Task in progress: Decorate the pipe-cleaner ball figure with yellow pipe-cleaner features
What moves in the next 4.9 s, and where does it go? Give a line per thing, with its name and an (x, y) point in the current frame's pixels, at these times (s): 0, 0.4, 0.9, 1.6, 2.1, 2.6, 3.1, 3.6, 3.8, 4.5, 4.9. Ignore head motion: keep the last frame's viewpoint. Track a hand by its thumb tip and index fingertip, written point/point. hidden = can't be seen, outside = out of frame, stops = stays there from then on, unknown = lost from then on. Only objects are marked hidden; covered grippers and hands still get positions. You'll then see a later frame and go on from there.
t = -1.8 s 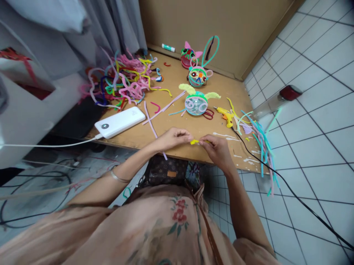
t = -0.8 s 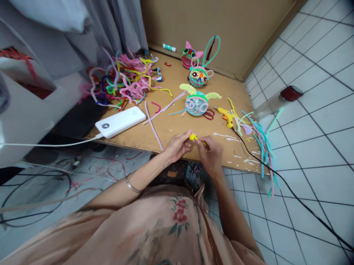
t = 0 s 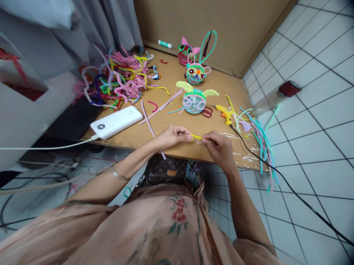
short yellow pipe cleaner: (197, 137) (193, 138) (200, 141) (203, 143) (204, 133) (203, 132) (200, 137) (200, 139) (201, 139) (199, 139) (197, 138)
left hand: (195, 140)/(191, 141) (195, 136)/(189, 139) (197, 138)/(192, 142) (200, 147)/(194, 148) (201, 143)/(195, 145) (201, 145)/(198, 146) (201, 144)/(194, 145) (201, 145)/(194, 146) (201, 145)/(194, 145) (194, 138)/(186, 138) (192, 136)/(183, 134)
right hand: (202, 139)/(200, 143) (195, 143)/(192, 144) (195, 141)/(195, 140) (202, 144)/(203, 137) (205, 136)/(204, 138) (202, 134)/(204, 135) (204, 133)/(203, 133) (206, 131)/(205, 135) (206, 131)/(206, 134) (206, 136)/(204, 139) (204, 137)/(202, 139)

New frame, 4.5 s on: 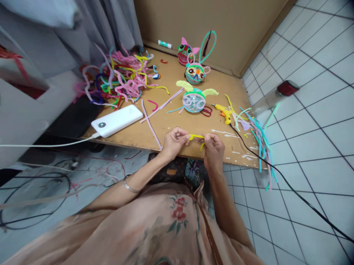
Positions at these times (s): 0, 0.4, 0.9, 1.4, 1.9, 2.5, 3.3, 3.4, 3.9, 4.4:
short yellow pipe cleaner: (199, 137) (197, 136) (198, 134) (192, 132) (181, 126) (164, 112) (190, 126) (187, 124) (187, 126) (189, 126)
long yellow pipe cleaner: (147, 84) (147, 84) (147, 84) (147, 84) (147, 84) (147, 84) (147, 84) (147, 84) (147, 57) (162, 84)
left hand: (194, 136)/(186, 136) (192, 134)/(183, 133) (191, 134)/(183, 132) (190, 130)/(183, 129) (178, 128)/(172, 124) (145, 111)/(148, 113) (152, 86)/(152, 93) (157, 81)/(155, 77) (142, 48)/(139, 40) (154, 55)/(147, 35)
right hand: (205, 134)/(204, 137) (203, 135)/(202, 138) (203, 135)/(202, 130) (197, 133)/(195, 136) (189, 124)/(191, 130) (175, 113)/(179, 121) (183, 107)/(190, 115) (180, 110)/(188, 116) (179, 111)/(182, 116) (186, 105)/(184, 115)

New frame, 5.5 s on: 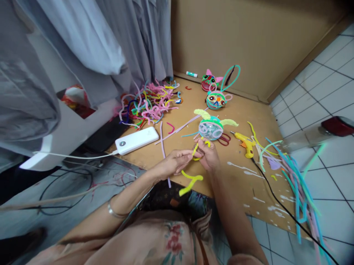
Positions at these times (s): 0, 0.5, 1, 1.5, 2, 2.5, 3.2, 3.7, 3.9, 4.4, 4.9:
short yellow pipe cleaner: (206, 144) (208, 160) (222, 165) (238, 166) (236, 164) (252, 183) (223, 188) (211, 179) (226, 184) (245, 186) (253, 182)
long yellow pipe cleaner: (191, 168) (189, 162) (198, 174) (210, 171) (208, 168) (216, 170) (199, 169) (200, 165) (206, 167) (214, 165) (212, 160)
left hand: (195, 155)/(201, 157) (188, 165)/(195, 167) (181, 180)/(186, 187) (174, 178)/(176, 184) (170, 171)/(174, 177) (175, 164)/(181, 166) (176, 153)/(178, 149) (173, 149)/(177, 146) (173, 148)/(179, 145) (181, 154)/(188, 153) (186, 159)/(189, 158)
right hand: (199, 140)/(196, 143) (218, 138)/(214, 147) (249, 144)/(242, 154) (269, 143)/(260, 155) (263, 146)/(257, 157) (271, 171)/(262, 178) (214, 174)/(207, 177) (213, 182)/(209, 179) (223, 181)/(219, 178) (244, 183)/(237, 175) (250, 181)/(248, 170)

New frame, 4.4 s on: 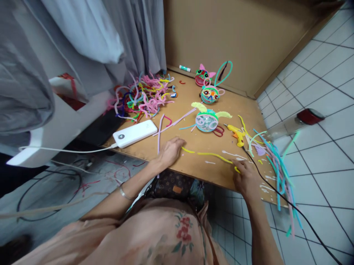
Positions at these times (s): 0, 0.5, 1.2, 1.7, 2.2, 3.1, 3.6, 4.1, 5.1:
short yellow pipe cleaner: (237, 170) (244, 166) (252, 176) (253, 175) (227, 162) (217, 167) (235, 192) (218, 196) (208, 162)
left hand: (180, 145)/(186, 144) (185, 150)/(188, 149) (209, 163)/(214, 156) (218, 154)/(221, 151) (217, 161)/(216, 173) (211, 166)/(209, 178) (193, 162)/(197, 162) (203, 169)/(207, 169) (195, 159)/(196, 159)
right hand: (237, 168)/(230, 162) (242, 166)/(240, 157) (243, 169)/(239, 160) (256, 162)/(242, 159) (220, 155)/(207, 153) (250, 149)/(243, 168) (240, 171)/(243, 170) (209, 168)/(207, 170) (210, 163)/(210, 169)

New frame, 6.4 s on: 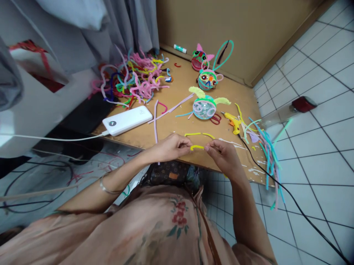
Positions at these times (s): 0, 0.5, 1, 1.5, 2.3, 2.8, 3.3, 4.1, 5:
short yellow pipe cleaner: (199, 147) (199, 150) (197, 150) (194, 150) (194, 147) (192, 143) (197, 150) stops
left hand: (193, 151)/(189, 156) (191, 153)/(189, 158) (190, 155)/(188, 160) (190, 154)/(187, 155) (195, 148)/(189, 150) (194, 142)/(188, 147) (196, 150)/(193, 152) stops
right hand: (205, 147)/(206, 153) (206, 147)/(205, 153) (203, 147)/(203, 151) (197, 147)/(194, 153) (198, 146)/(196, 149) (193, 147)/(190, 146) (198, 148)/(196, 153) stops

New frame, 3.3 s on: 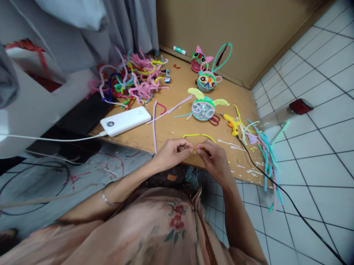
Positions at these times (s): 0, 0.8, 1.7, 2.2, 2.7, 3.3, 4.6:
left hand: (194, 151)/(192, 154) (193, 151)/(190, 154) (193, 151)/(191, 155) (193, 158)/(188, 161) (191, 148)/(187, 152) (192, 145)/(190, 155) (193, 150)/(190, 153)

